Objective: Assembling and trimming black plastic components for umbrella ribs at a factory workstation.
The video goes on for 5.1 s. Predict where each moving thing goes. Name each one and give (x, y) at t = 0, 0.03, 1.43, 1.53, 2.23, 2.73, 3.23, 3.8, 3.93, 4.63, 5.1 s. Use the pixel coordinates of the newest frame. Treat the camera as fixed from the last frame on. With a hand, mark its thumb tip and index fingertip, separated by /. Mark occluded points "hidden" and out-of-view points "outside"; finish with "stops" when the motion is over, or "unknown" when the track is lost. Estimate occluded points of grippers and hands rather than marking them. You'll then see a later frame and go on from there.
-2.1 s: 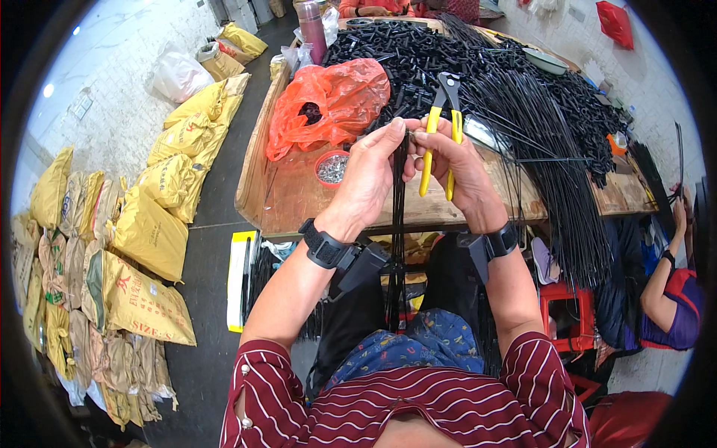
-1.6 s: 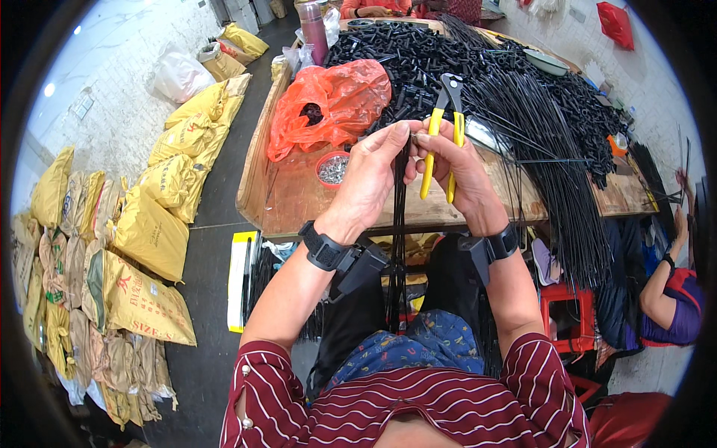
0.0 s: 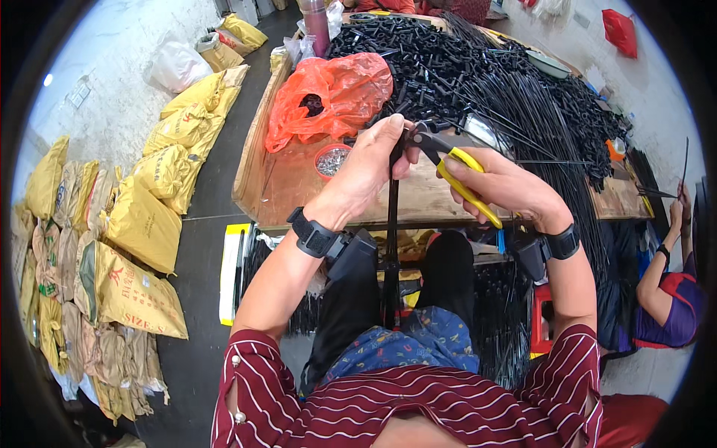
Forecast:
yellow-handled cutting pliers: (454, 170) (453, 170) (450, 157) (463, 150) (442, 187) (464, 192) stops
assembled black umbrella rib bundle: (392, 230) (392, 229) (382, 224) (392, 212) (380, 223) (288, 222) (431, 255) (463, 260) (471, 247) (445, 260) (434, 271)
left hand: (395, 115)/(418, 134) (396, 115)/(419, 134) (391, 117)/(407, 145) (400, 114)/(415, 142) (401, 229)/(400, 244) (205, 167)/(225, 190) (329, 208)/(362, 221) (307, 205)/(347, 135) (294, 184)/(338, 123) (101, 176)/(117, 77) (103, 291)/(79, 222)
right hand: (447, 164)/(453, 182) (444, 165)/(451, 182) (438, 156)/(445, 167) (444, 154)/(449, 160) (421, 197)/(441, 184) (374, 347)/(368, 323) (533, 270)/(519, 249) (459, 251)/(462, 246) (444, 252)/(447, 245) (432, 265)/(440, 255) (424, 267)/(430, 257)

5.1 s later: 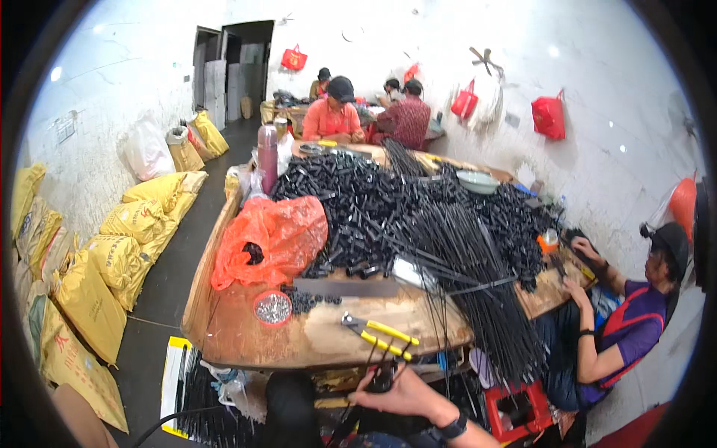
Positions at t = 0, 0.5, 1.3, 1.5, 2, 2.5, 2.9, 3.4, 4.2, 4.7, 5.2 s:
assembled black umbrella rib bundle: (364, 398) (343, 354) (333, 341) (328, 346) (366, 347) (354, 347) (212, 401) (166, 380) (171, 370) (172, 380) (187, 382)
left hand: (94, 394)/(77, 341) (215, 355)/(219, 331) (330, 299)/(333, 297) (320, 305)/(329, 308) (300, 377)/(312, 386) (276, 383)/(302, 369) (183, 382)/(184, 381) (178, 389)/(179, 387) (184, 397)/(173, 391) (182, 401)/(167, 391) (193, 407)/(220, 422)
right hand: (354, 395)/(360, 386) (332, 348)/(341, 353) (338, 326)/(333, 316) (333, 336)/(326, 321) (366, 324)/(370, 322) (411, 309)/(410, 311) (295, 434)/(290, 425) (311, 444)/(308, 439) stops

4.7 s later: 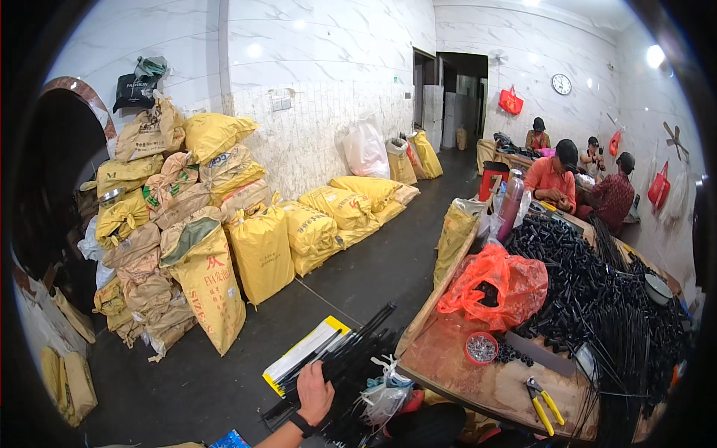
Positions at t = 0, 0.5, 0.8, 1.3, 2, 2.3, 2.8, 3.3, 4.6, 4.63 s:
assembled black umbrella rib bundle: (334, 361) (351, 371) (345, 377) (337, 372) hidden hidden hidden hidden hidden hidden
bunch of loose black umbrella ribs: hidden hidden hidden hidden hidden hidden hidden (590, 414) (607, 394) (608, 393)
left hand: (328, 380)/(322, 366) (341, 392)/(353, 414) (328, 394)/(344, 421) (315, 396)/(301, 397) (337, 369)/(334, 363) (347, 334)/(349, 333) (475, 243)/(516, 245) (584, 228)/(608, 235) (582, 373)/(582, 384) (580, 369)/(580, 380)

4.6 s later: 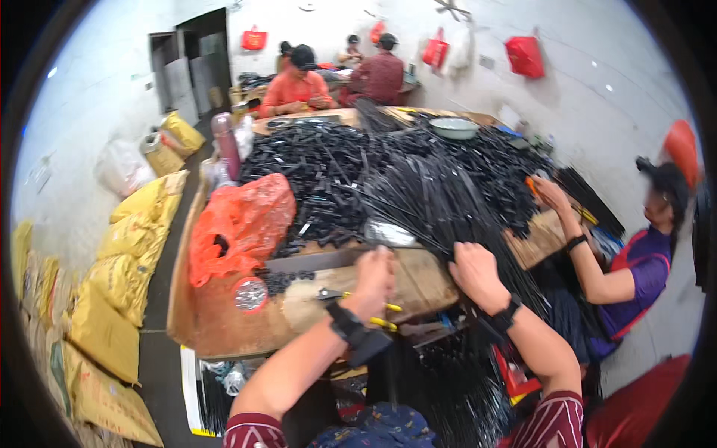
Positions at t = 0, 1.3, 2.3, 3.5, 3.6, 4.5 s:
bunch of loose black umbrella ribs: (446, 249) (362, 275) (354, 254) (385, 229) (382, 228) (355, 158)
left hand: (383, 248)/(393, 257) (363, 240)/(378, 254) (365, 216)/(373, 223) (392, 230)/(402, 235) (384, 226)/(396, 229) (379, 168)/(386, 164)
right hand: (451, 267)/(461, 251) (385, 297)/(381, 294) (444, 245)/(451, 242) (402, 217)/(389, 225) (390, 219)/(383, 231) (358, 234)/(355, 239)

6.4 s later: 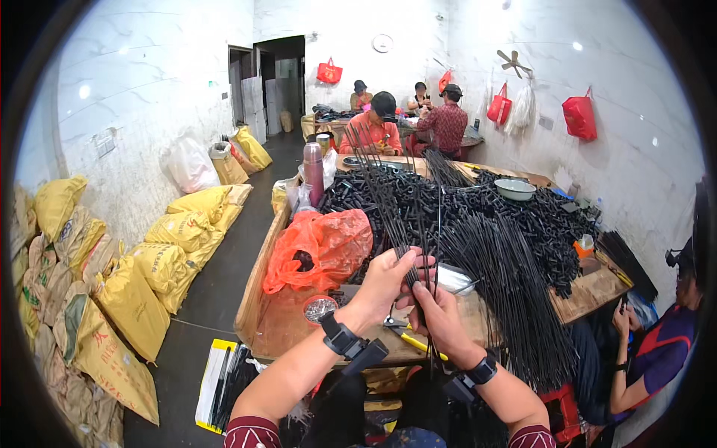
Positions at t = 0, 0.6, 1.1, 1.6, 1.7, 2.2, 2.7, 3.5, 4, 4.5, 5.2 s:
yellow-handled cutting pliers: (412, 336) (412, 336) (412, 336) (412, 336) (412, 336) (412, 336) (421, 335) (457, 320) stops
bunch of loose black umbrella ribs: (410, 258) (410, 264) (405, 264) (383, 260) (377, 262) (366, 255) (365, 274) (364, 284) (397, 278) (411, 289) (388, 303)
left hand: (415, 254)/(422, 257) (408, 256)/(418, 256) (410, 261)/(417, 265) (398, 257)/(403, 265) (389, 253)/(394, 256) (368, 235)/(385, 237) (371, 259)/(387, 259) (367, 283)/(385, 284) (402, 284)/(408, 277) (424, 299)/(427, 292) (402, 310)/(417, 312)
right hand: (420, 283)/(404, 293) (421, 289)/(406, 300) (421, 287)/(406, 300) (440, 262)/(417, 277) (454, 233)/(434, 252) (499, 281)/(509, 295) (420, 353)/(426, 332) (457, 293)/(461, 290) (426, 289)/(427, 253) (418, 308)/(413, 286) (396, 301)/(387, 295)

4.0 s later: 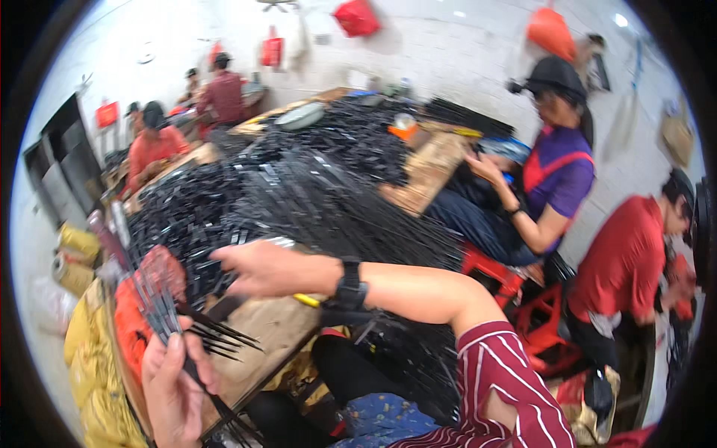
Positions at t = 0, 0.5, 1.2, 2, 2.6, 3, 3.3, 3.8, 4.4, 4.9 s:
bunch of loose black umbrella ribs: (170, 330) (191, 330) (201, 344) (276, 364) (271, 365) (268, 355) (273, 352) (271, 355) (248, 354) (249, 354)
left hand: (176, 334)/(184, 316) (199, 339)/(208, 321) (191, 364)/(209, 352) (291, 380)/(296, 375) (282, 407)/(269, 403) (294, 377)/(261, 341) (305, 368)/(272, 333) (302, 372)/(269, 336) (291, 380)/(251, 343) (292, 382)/(253, 345)
right hand: (237, 291)/(213, 256) (220, 336)/(200, 318) (219, 325)/(209, 325) (243, 284)/(232, 275) (237, 320)/(258, 319) (237, 312)/(253, 304) (226, 313)/(223, 310) (220, 320)/(216, 314) (282, 241)/(281, 241) (283, 240)/(285, 241)

